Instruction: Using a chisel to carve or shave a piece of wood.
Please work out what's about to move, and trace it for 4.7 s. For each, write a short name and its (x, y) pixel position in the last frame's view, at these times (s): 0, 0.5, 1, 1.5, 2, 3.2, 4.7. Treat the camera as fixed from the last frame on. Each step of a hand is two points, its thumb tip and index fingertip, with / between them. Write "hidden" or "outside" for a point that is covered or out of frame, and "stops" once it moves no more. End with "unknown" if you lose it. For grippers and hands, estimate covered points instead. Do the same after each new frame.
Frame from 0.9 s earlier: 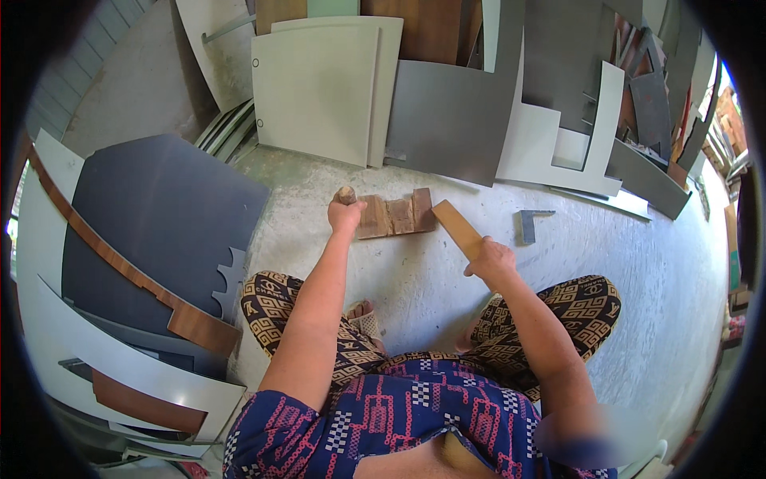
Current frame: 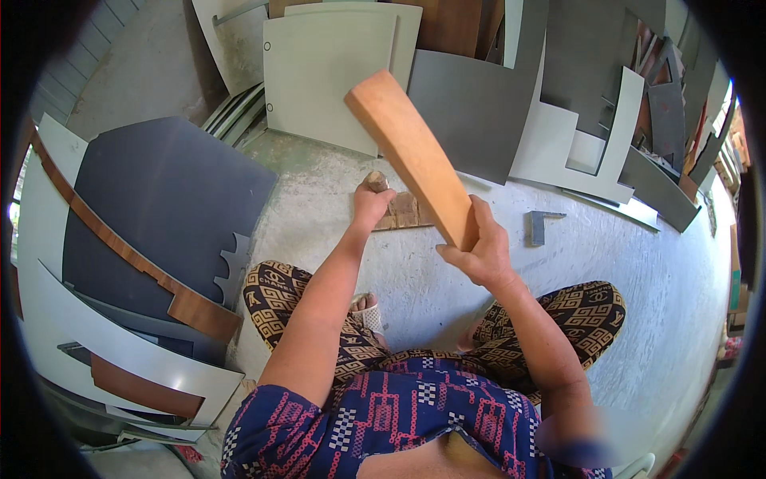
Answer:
light wooden beam mallet: (416, 158) (411, 157) (456, 178) (436, 176) (417, 211) (458, 167) (435, 201)
wooden-handled chisel: (376, 187) (374, 188) (375, 188) (378, 195) (380, 200) (409, 197) (404, 195)
left hand: (388, 191)/(384, 185) (394, 191)/(389, 184) (392, 193)/(388, 190) (395, 201)/(389, 195) (397, 200)/(394, 193) (425, 202)/(418, 194) (420, 195)/(418, 192)
right hand: (440, 247)/(465, 205) (432, 252)/(454, 209) (454, 234)/(469, 207) (444, 242)/(463, 202) (444, 268)/(458, 228) (467, 256)/(495, 205) (461, 269)/(477, 227)

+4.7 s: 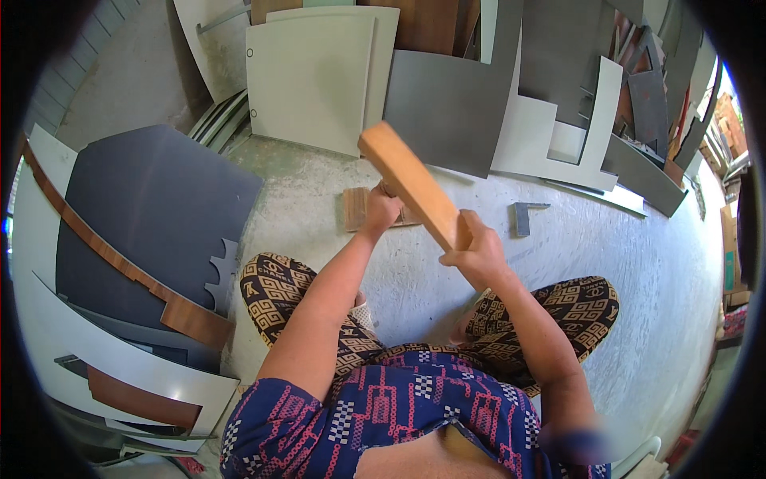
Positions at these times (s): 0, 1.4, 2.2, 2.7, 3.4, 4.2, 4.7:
light wooden beam mallet: (418, 194) (416, 202) (451, 226) (424, 180) (388, 164) (409, 173) (402, 196)
wooden-handled chisel: (388, 192) (381, 194) (324, 194) (350, 192) (356, 189) (358, 194) (362, 196)
left hand: (404, 191)/(401, 188) (402, 193)/(399, 189) (344, 191)/(337, 190) (368, 192)/(362, 188) (373, 191)/(367, 189) (378, 197)/(373, 191) (376, 197)/(374, 192)
right hand: (447, 260)/(461, 217) (439, 257)/(454, 224) (450, 253)/(470, 233) (426, 226)/(449, 198) (419, 245)/(437, 202) (426, 239)/(447, 200) (427, 251)/(440, 217)

